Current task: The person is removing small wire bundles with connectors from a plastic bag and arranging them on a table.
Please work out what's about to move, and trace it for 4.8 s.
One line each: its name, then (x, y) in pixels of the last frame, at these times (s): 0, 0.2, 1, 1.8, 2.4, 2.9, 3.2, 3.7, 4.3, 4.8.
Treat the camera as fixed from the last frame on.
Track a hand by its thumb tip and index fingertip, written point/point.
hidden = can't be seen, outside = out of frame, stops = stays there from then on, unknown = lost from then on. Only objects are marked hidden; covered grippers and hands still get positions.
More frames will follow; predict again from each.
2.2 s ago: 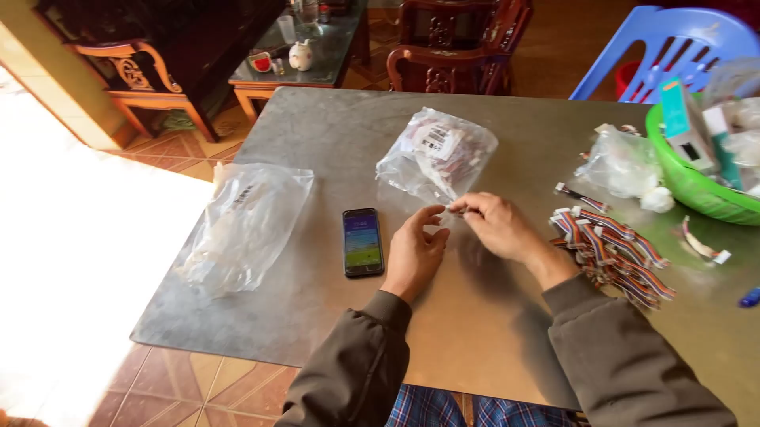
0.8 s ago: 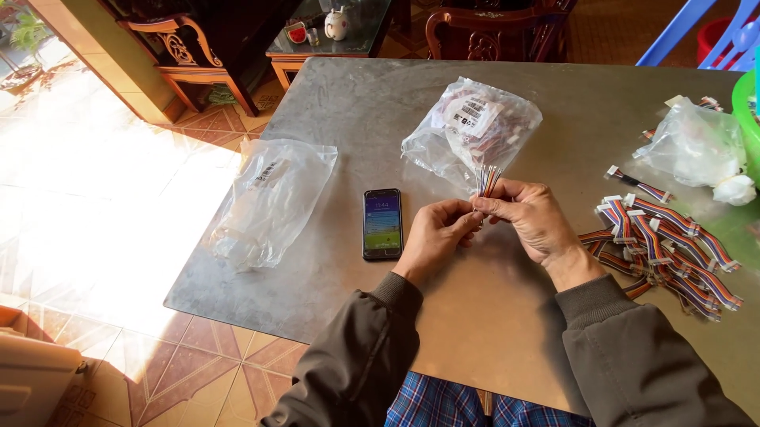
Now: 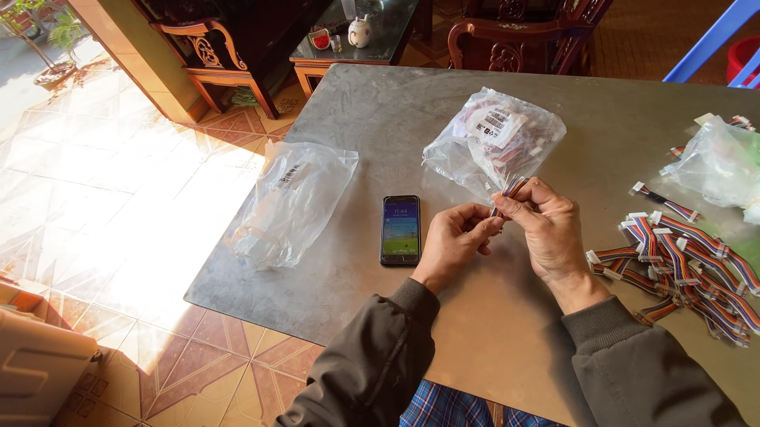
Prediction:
left hand: (503, 221)/(499, 219) (504, 223)/(500, 222) (496, 215)/(496, 214) (498, 215)/(495, 216) (499, 216)/(495, 216) (496, 212)/(500, 213) (498, 213)/(500, 214) (494, 212)/(499, 214) (492, 210)/(498, 214) (489, 206)/(496, 210)

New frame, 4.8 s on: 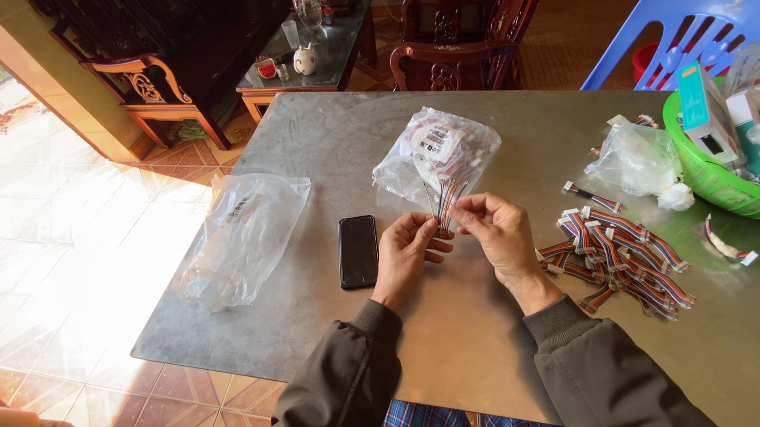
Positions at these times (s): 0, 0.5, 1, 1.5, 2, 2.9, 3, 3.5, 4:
multicolored ribbon wire bundle: (445, 206) (460, 224) (475, 240) (458, 244) stops
left hand: (434, 219)/(441, 223) (446, 235)/(449, 234) (452, 251)/(453, 248) (349, 312)/(356, 315) outside outside outside outside outside
right hand: (450, 207)/(455, 206) (429, 384)/(404, 377) (453, 234)/(449, 238) (442, 231)/(440, 250) (435, 235)/(434, 255) stops

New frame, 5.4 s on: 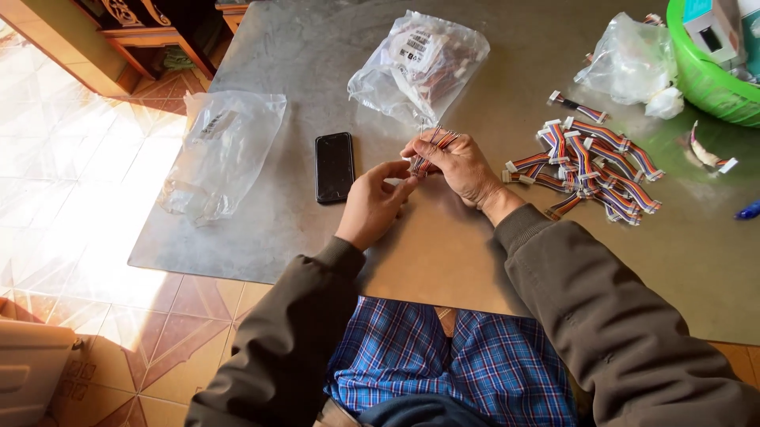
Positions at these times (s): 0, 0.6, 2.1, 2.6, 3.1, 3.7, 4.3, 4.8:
multicolored ribbon wire bundle: (427, 153) (423, 141) (408, 142) (410, 140) (411, 141) (409, 138) (409, 138) (403, 133)
left hand: (416, 179)/(409, 165) (415, 158)/(417, 159) (412, 160)/(406, 143) (414, 161)/(410, 145) (415, 161)/(411, 146) (411, 155)/(402, 132) (410, 155)/(403, 132) (405, 152)/(401, 142)
right hand: (410, 136)/(404, 146) (426, 161)/(420, 149) unknown

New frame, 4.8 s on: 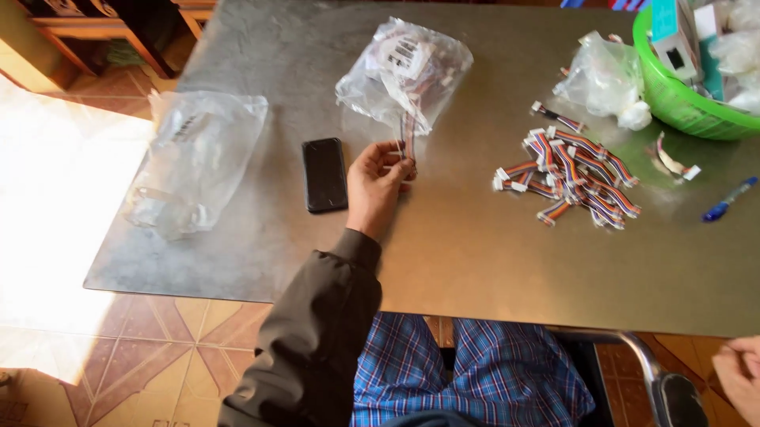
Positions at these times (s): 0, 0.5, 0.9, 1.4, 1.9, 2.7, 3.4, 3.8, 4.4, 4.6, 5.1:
multicolored ribbon wire bundle: (407, 140) (417, 148) (415, 142) (421, 143) (423, 144) (422, 144) (432, 146) (436, 147) (434, 145) stops
left hand: (409, 160)/(405, 149) (418, 163)/(411, 145) (416, 163)/(402, 136) (422, 163)/(405, 130) (426, 164)/(408, 131) (424, 164)/(406, 130) (428, 165)/(412, 129) (432, 166)/(416, 126) (434, 171)/(411, 126) (432, 167)/(407, 127) (429, 166)/(405, 126)
right hand: (719, 347)/(724, 342) (521, 196)/(518, 190) (414, 158)/(415, 158) (424, 155)/(425, 156) (422, 158)/(425, 159) (426, 156)/(429, 155) stops

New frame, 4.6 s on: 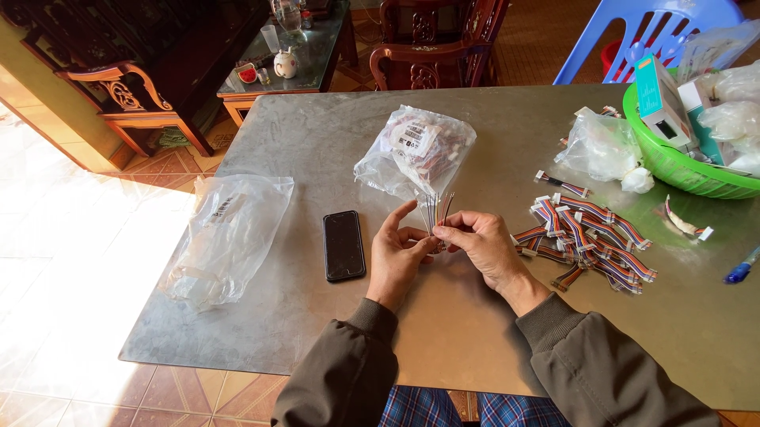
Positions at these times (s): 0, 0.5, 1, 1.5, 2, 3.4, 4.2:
multicolored ribbon wire bundle: (436, 219) (435, 220) (431, 218) (435, 219) (443, 224) (455, 225) (449, 210)
left hand: (438, 239)/(414, 202) (436, 238)/(413, 202) (432, 235)/(407, 201) (435, 236)/(413, 203) (444, 244)/(425, 204) (415, 240)/(415, 236) (410, 220)/(411, 214)
right hand: (430, 231)/(434, 229) (433, 231)/(437, 229) (430, 229)/(435, 228) (433, 228)/(437, 225) (429, 236)/(433, 233) (434, 218)/(436, 220) (432, 215)/(435, 215)

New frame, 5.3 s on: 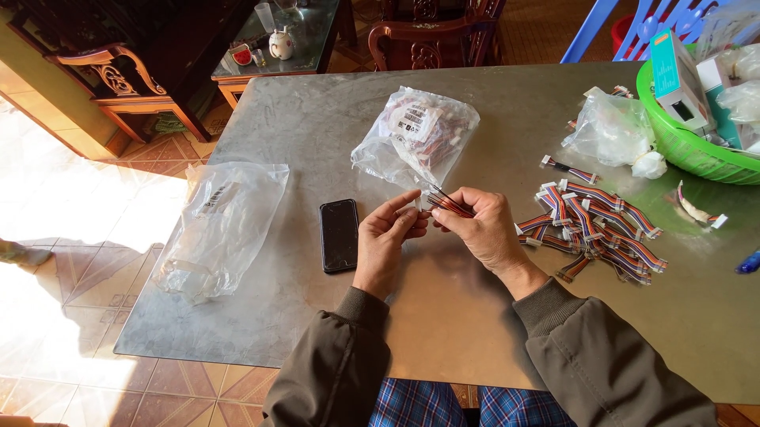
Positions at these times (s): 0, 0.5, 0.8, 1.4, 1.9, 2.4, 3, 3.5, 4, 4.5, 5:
left hand: (414, 211)/(416, 191) (415, 211)/(418, 191) (415, 212)/(419, 193) (417, 213)/(420, 192) (419, 214)/(421, 193) (419, 214)/(422, 195) (426, 216)/(422, 197) (421, 217)/(420, 201) (421, 208)/(422, 205) (421, 208)/(423, 209) (427, 218)/(429, 204)

